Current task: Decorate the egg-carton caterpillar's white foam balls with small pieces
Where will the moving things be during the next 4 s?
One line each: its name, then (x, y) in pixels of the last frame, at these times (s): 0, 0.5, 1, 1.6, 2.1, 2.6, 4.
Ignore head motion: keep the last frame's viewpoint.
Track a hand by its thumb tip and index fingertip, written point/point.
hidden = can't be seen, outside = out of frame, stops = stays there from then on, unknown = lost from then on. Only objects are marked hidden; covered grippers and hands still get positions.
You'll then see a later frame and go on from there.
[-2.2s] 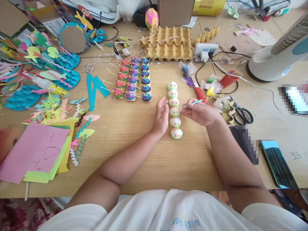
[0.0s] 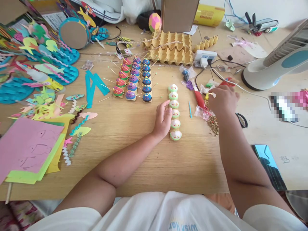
purple clay in a clear plastic bag: (189, 85) (189, 85) (189, 85) (189, 84) (195, 84) (203, 83) (187, 117)
left hand: (170, 109)/(170, 102) (170, 108)/(170, 103) (171, 109)/(171, 103) (170, 109)/(171, 103) (171, 108)/(171, 103) (171, 108)/(171, 102) (180, 115)/(179, 115)
right hand: (210, 95)/(208, 93) (209, 85)/(208, 86) (209, 84)/(211, 84) (189, 89)/(190, 85) (193, 85)/(192, 85) (210, 83)/(204, 85) (190, 117)/(188, 116)

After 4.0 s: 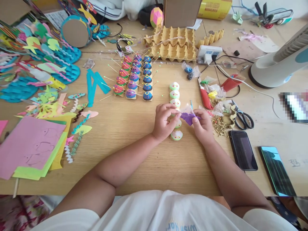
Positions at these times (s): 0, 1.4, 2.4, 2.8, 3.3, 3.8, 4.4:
purple clay in a clear plastic bag: (188, 117) (192, 117) (193, 122) (195, 121) (194, 117) (195, 116) (193, 121)
left hand: (180, 114)/(180, 114) (187, 121)/(184, 122) (186, 121)/(186, 120) (184, 119)/(183, 120) (180, 115)/(178, 111) (185, 119)/(183, 114) (187, 121)/(183, 119)
right hand: (192, 116)/(189, 116) (186, 123)/(189, 121) (186, 123)/(185, 125) (187, 124)/(187, 128) (187, 120)/(195, 109) (191, 113)/(194, 112) (194, 114)/(193, 122)

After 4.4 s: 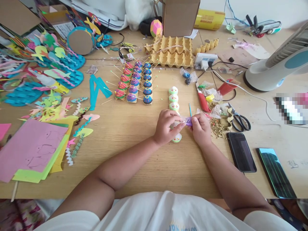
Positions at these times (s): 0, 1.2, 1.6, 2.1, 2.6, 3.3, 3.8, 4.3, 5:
left hand: (185, 124)/(182, 122) (183, 121)/(181, 120) (181, 119)/(180, 119) (181, 119)/(180, 113) (181, 120)/(180, 114) (183, 121)/(182, 114) (184, 122)/(186, 119) (182, 120)/(181, 120) (183, 121)/(184, 116)
right hand: (191, 117)/(192, 124) (189, 118)/(192, 123) (189, 120)/(191, 113) (186, 120)/(189, 110) (183, 124)/(186, 117) (186, 123)/(185, 113) (184, 124)/(183, 115) (191, 120)/(186, 117) (187, 122)/(190, 114)

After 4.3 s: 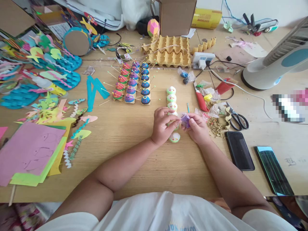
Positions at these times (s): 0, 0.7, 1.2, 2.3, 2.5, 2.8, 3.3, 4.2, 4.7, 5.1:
right hand: (189, 119)/(184, 116) (185, 122)/(188, 114) (184, 121)/(186, 116) (183, 122)/(185, 119) (182, 123)/(185, 120) (183, 122)/(186, 113) (181, 123)/(186, 120) (184, 121)/(186, 119) (183, 123)/(183, 123) (181, 124)/(181, 118)

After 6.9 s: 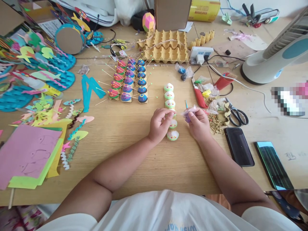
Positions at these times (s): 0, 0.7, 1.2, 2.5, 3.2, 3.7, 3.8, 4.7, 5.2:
purple clay in a clear plastic bag: (190, 114) (190, 114) (192, 114) (188, 119) (185, 124) stops
left hand: (173, 113)/(175, 114) (172, 111)/(174, 112) (173, 111)/(174, 112) (172, 112)/(175, 119) (172, 114)/(179, 116) (170, 111)/(176, 114) (170, 111)/(176, 113) (181, 120)/(182, 119) (182, 122)/(180, 122)
right hand: (189, 113)/(189, 112) (185, 113)/(186, 113) (187, 112)/(187, 113) (184, 118)/(182, 112) (183, 119)/(182, 120) (182, 116)/(181, 117) (184, 117)/(183, 121) (187, 116)/(183, 126) (192, 120)/(181, 121)

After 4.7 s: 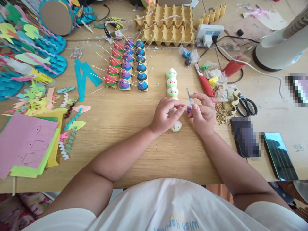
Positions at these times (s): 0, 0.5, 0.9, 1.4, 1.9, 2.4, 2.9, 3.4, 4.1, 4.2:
left hand: (186, 108)/(186, 107) (187, 110)/(185, 111) (185, 108)/(181, 111) (180, 104)/(182, 109) stops
right hand: (192, 104)/(187, 116) (199, 108)/(185, 110) (183, 111)/(182, 108) (193, 103)/(190, 114) (190, 104)/(187, 109) (190, 104)/(186, 108) (191, 103)/(186, 108) (190, 104)/(185, 109) (191, 103)/(185, 110) (187, 105)/(185, 107)

